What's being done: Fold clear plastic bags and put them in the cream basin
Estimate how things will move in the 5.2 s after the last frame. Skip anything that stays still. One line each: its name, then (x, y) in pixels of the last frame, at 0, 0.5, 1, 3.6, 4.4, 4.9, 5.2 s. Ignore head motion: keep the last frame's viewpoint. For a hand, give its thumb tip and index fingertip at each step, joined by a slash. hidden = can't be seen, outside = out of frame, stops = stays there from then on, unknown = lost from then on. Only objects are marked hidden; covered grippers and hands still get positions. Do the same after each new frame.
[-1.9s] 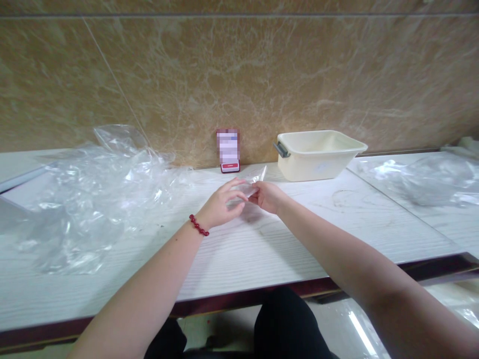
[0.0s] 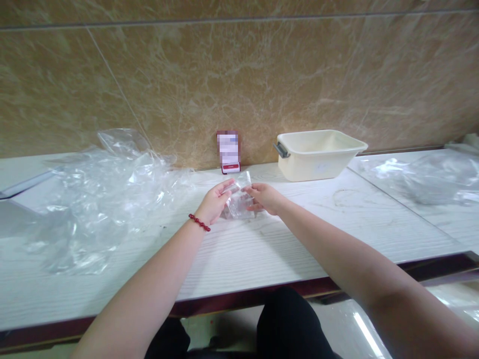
clear plastic bag: (239, 198) (238, 195) (240, 181) hidden hidden hidden hidden
left hand: (235, 193)/(236, 180) (235, 195)/(230, 175) (230, 191)/(224, 178) (231, 192)/(231, 185) stops
right hand: (244, 189)/(242, 192) (245, 187)/(245, 189) (250, 181)/(250, 182) unknown

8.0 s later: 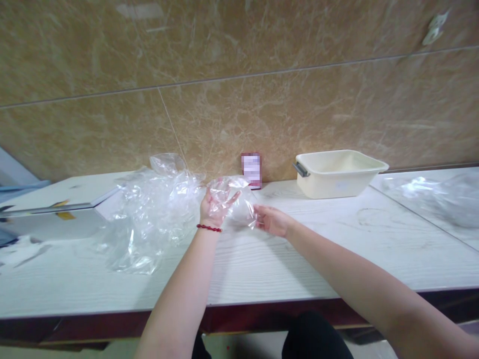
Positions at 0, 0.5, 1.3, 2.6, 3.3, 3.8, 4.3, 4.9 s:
clear plastic bag: (231, 201) (255, 202) (263, 222) (257, 182) (261, 235) (261, 232) (255, 227) (252, 221)
left hand: (211, 187)/(221, 181) (222, 189)/(234, 196) (246, 222)/(250, 206) unknown
right hand: (256, 205)/(252, 208) (280, 191)/(276, 195) (276, 185)/(276, 186) (271, 173)/(271, 172) (280, 263)/(279, 264) (276, 246)/(263, 237) (262, 222)/(263, 207) (249, 229)/(250, 219)

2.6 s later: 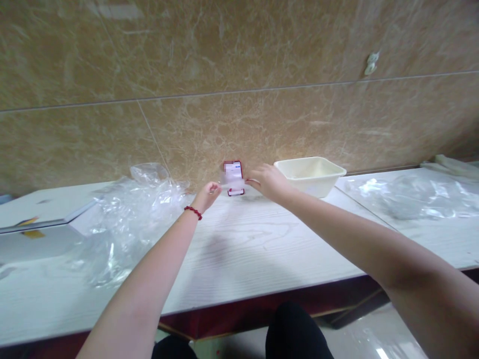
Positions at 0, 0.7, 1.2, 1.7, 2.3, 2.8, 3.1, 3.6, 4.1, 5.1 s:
clear plastic bag: (235, 191) (242, 239) (241, 236) (238, 231) (234, 226) (239, 232) stops
right hand: (247, 184)/(247, 182) (257, 263)/(257, 263) (253, 248)/(242, 241) (244, 226)/(244, 212) (232, 234)/(233, 225) (228, 243)/(231, 226) unknown

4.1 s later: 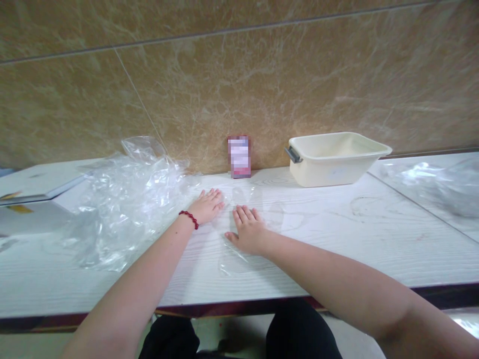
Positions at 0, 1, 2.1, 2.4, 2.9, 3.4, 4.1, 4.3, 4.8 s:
left hand: (226, 205)/(226, 194) (207, 205)/(199, 200) (222, 205)/(217, 196) (225, 208)/(221, 196) (227, 217)/(226, 204) (220, 218)/(221, 208) (219, 221)/(222, 209) (216, 221)/(218, 206) (218, 220)/(221, 209)
right hand: (225, 232)/(234, 210) (225, 232)/(235, 210) (228, 222)/(226, 212) (234, 211)/(233, 196) (237, 208)/(231, 207) (238, 212)/(231, 214) stops

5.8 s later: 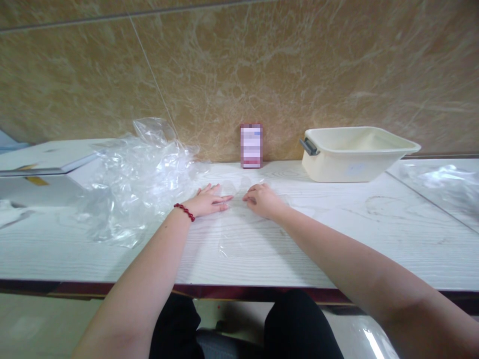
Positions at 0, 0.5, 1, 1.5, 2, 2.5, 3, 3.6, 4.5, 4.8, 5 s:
right hand: (249, 200)/(243, 201) (250, 201)/(242, 199) (253, 199)/(245, 196) (252, 197)/(247, 193) (259, 195)/(253, 186) (267, 190)/(262, 182) (292, 191)/(292, 190) (287, 195)/(285, 195) (264, 202)/(262, 191) (261, 206)/(258, 193) (260, 206)/(259, 194)

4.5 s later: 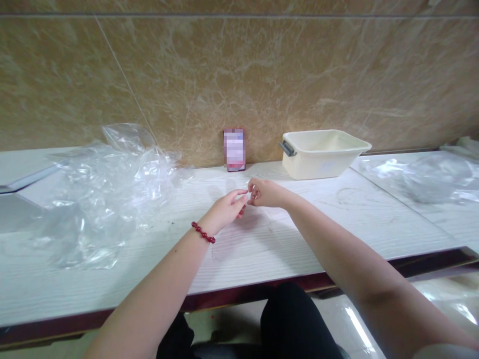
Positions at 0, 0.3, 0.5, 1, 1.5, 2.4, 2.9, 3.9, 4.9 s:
clear plastic bag: (242, 217) (240, 219) (239, 220) (242, 217) (242, 217) (243, 218) (242, 218) (245, 225) (240, 246)
left hand: (246, 197)/(247, 193) (245, 194)/(249, 197) (247, 195)/(252, 199) (240, 207)/(244, 201) (238, 207)/(244, 202) (242, 212)/(244, 206) (242, 211)/(242, 203) (226, 257)/(229, 250) (215, 262)/(221, 252)
right hand: (251, 203)/(248, 193) (248, 207)/(245, 194) (248, 207)/(246, 196) (262, 206)/(258, 201) (267, 219)/(258, 206) (269, 221)/(257, 206) (270, 221)/(257, 206) (289, 256)/(276, 244) (282, 276)/(264, 272)

